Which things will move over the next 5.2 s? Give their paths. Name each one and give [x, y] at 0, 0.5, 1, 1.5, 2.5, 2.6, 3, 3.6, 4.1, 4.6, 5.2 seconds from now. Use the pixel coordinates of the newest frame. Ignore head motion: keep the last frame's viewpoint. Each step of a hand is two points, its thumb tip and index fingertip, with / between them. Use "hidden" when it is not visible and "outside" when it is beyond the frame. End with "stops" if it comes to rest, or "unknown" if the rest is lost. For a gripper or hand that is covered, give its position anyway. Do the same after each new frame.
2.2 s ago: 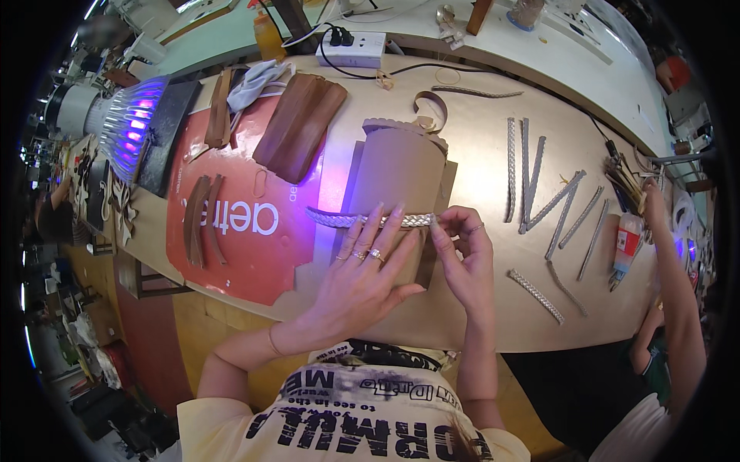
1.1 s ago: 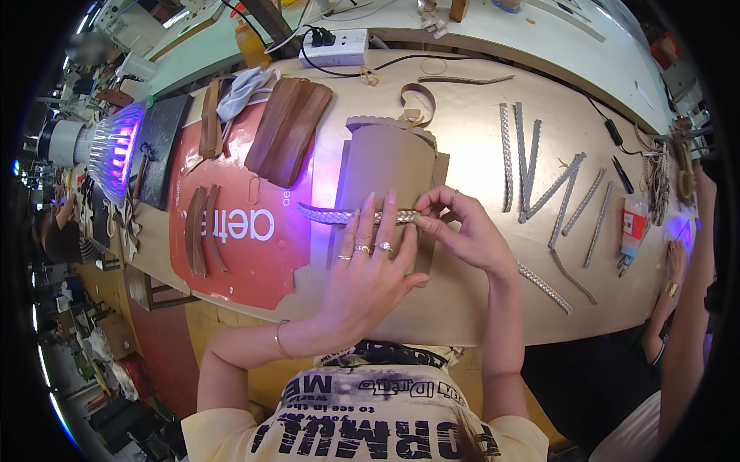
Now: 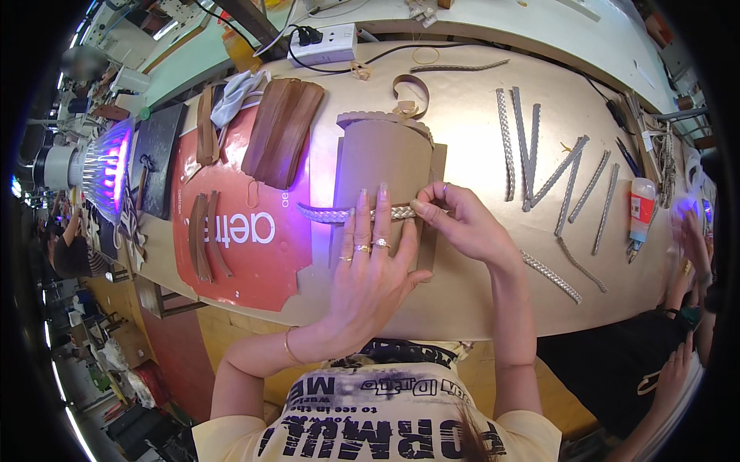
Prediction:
brown leather strip with silver braid: [356, 215] [353, 215] [362, 211] [377, 210] [255, 241] stops
gray braided strip: [521, 144] [521, 144] [521, 144] [521, 144] [521, 144] [524, 142] [525, 148] [372, 200] [347, 220] [530, 136] [663, 237]
gray braided strip: [534, 151] [534, 151] [534, 151] [534, 151] [534, 151] [534, 151] [534, 151] [534, 151] [536, 145] [567, 129] [653, 251]
left hand: [421, 276]/[406, 222] [421, 278]/[405, 222] [429, 273]/[399, 234] [406, 273]/[385, 247] [249, 239]/[239, 226] [242, 238]/[225, 223] [385, 279]/[393, 233] [391, 213]/[390, 175] [385, 234]/[390, 183] [535, 167]/[528, 128] [654, 241]/[647, 244]
right hand: [413, 206]/[416, 213] [405, 204]/[417, 207] [415, 201]/[419, 196] [424, 213]/[428, 226] [522, 185]/[533, 180] [519, 186]/[529, 183] [536, 195]/[538, 188] [458, 260]/[474, 242] [528, 171]/[542, 169] [573, 170]/[568, 171] [639, 265]/[639, 264]

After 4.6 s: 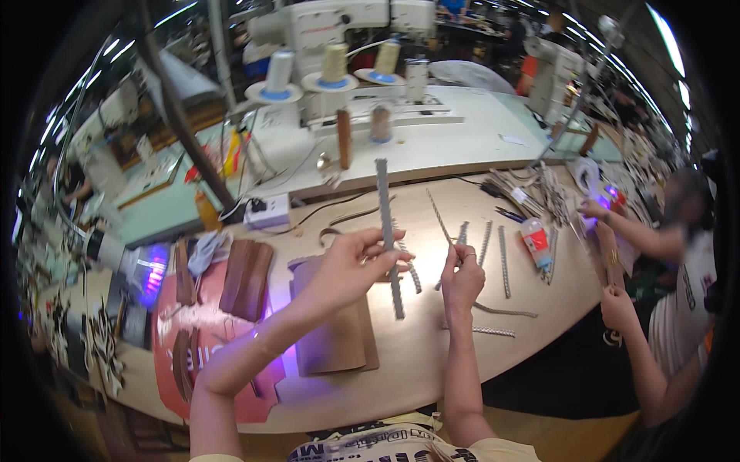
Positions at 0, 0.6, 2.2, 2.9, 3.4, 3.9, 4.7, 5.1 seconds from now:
gray braided strip: [388, 239] [548, 243] [482, 208] [411, 189] stops
gray braided strip: [442, 224] [551, 259] [488, 207] [419, 188] stops
left hand: [401, 254]/[400, 236] [550, 253]/[549, 259] [487, 210]/[485, 211] [417, 187]/[417, 188] [423, 191]/[414, 186] outside [267, 432]/[298, 427] [275, 321]/[275, 309]
right hand: [456, 249]/[455, 252] [548, 277]/[549, 276] unknown

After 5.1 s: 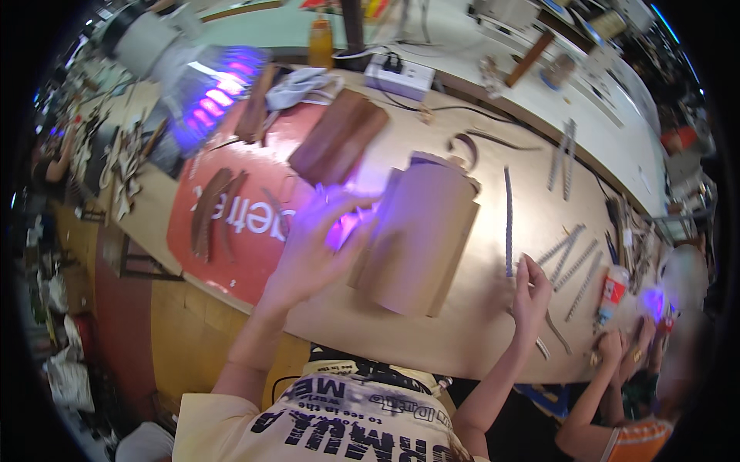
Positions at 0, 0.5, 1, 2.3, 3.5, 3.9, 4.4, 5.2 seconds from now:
silver braided strip: [509, 222] [527, 222] [405, 107] [526, 216] stops
silver braided strip: [540, 345] [540, 345] [540, 345] [540, 345] [517, 323] [507, 299] [442, 243] [415, 224]
brown leather strip: hidden hidden hidden [418, 227] [405, 235] [412, 232] [413, 224] [402, 215]
left hand: [364, 218]/[372, 204] [384, 119]/[383, 111] [380, 123]/[383, 120] [366, 203]/[375, 203] [342, 218]/[349, 199] [362, 218]/[359, 196] [379, 219]/[372, 193] [380, 218]/[373, 189]
right hand: [522, 263]/[525, 261] [521, 263]/[528, 258] [419, 119]/[418, 111] [469, 252]/[459, 246] [523, 327]/[529, 324] [509, 306]/[497, 310] [445, 249]/[443, 249] [415, 228]/[417, 235]

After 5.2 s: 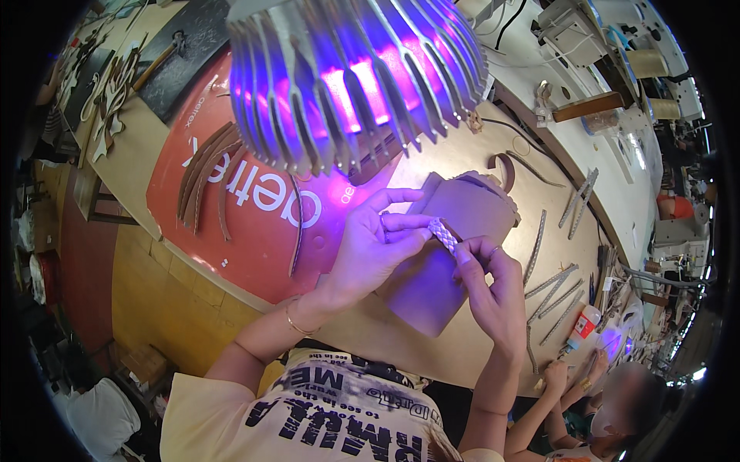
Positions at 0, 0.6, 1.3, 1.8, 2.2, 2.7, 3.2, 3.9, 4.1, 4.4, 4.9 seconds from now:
silver braided strip: [451, 243] [519, 231] [474, 264] [476, 243] [448, 242] [446, 237] [446, 235] [444, 235] [442, 235] [446, 237] [447, 242]
brown leather strip: [446, 233] [462, 253] [441, 246] [453, 242] [449, 238] [446, 240] [445, 239] [444, 240] [443, 240] [446, 242] [447, 248]
left hand: [424, 233]/[417, 195] [417, 208]/[441, 187] [448, 259]/[458, 215] [434, 244]/[430, 225] [432, 235]/[440, 222] [426, 232]/[440, 228] [426, 232]/[440, 226] [421, 230]/[435, 225] [420, 224]/[435, 225] [420, 217]/[428, 221] [420, 222]/[423, 226]
right hand: [458, 251]/[454, 256] [576, 225]/[570, 216] [470, 275]/[484, 261] [485, 256]/[481, 248] [457, 249]/[455, 237] [451, 244]/[452, 238] [453, 243]/[453, 238] [451, 242]/[452, 236] [449, 242]/[450, 237] [455, 245]/[462, 241] [461, 248]/[479, 234]

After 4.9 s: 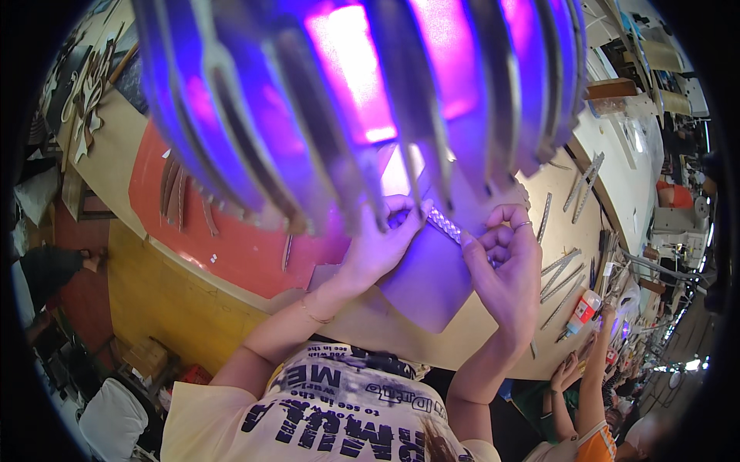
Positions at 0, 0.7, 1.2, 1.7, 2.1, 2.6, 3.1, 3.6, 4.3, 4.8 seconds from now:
silver braided strip: [454, 233] [459, 235] [481, 252] [471, 251] [462, 249] [455, 248] [444, 243] [481, 249] [497, 244] [463, 220]
brown leather strip: [452, 236] [458, 237] [477, 257] [468, 256] [460, 252] [454, 252] [442, 247] [480, 253] [496, 247] [463, 223]
left hand: [421, 207]/[425, 210] [429, 244]/[440, 207] [433, 261]/[441, 208] [429, 257]/[439, 207] [428, 258]/[431, 202] [424, 254]/[421, 195] [405, 246]/[416, 197] [430, 262]/[438, 201] [453, 267]/[468, 226] [427, 233]/[438, 216]
right hand: [468, 238]/[487, 222] [467, 232]/[485, 219] [498, 258]/[502, 267] [490, 261]/[487, 269] [477, 259]/[465, 273] [479, 259]/[464, 265] [474, 256]/[466, 261] [519, 303]/[532, 299] [484, 269]/[488, 242] [519, 274]/[527, 263]

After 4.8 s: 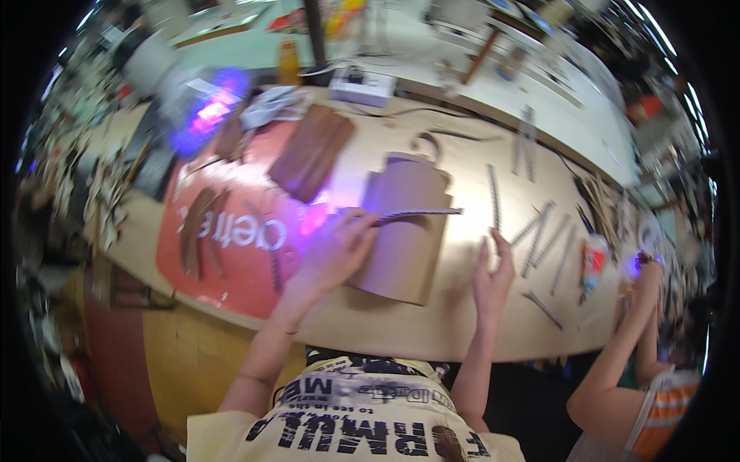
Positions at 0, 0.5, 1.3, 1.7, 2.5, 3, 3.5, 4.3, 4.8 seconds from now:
silver braided strip: [494, 201] [494, 201] [445, 225] [343, 185] [334, 131] [323, 196] [327, 174] [295, 174] [303, 165]
silver braided strip: [402, 213] [215, 230] [214, 239] stops
brown leather strip: [402, 215] [213, 230] [213, 239] stops
left hand: [372, 231]/[376, 216] [214, 256]/[207, 246] [418, 196]/[403, 147] [307, 156]/[296, 134] [313, 196]/[310, 166] [306, 164]/[315, 152] [323, 167]/[314, 160] [236, 152]/[214, 123] [277, 163]/[273, 145]
right hand: [486, 243]/[493, 233] [492, 213]/[509, 205] [457, 243]/[449, 242] [356, 193]/[355, 193] [338, 126]/[341, 126] [335, 208]/[336, 204] [332, 178]/[339, 189] [289, 136]/[284, 163] [304, 164]/[308, 166]

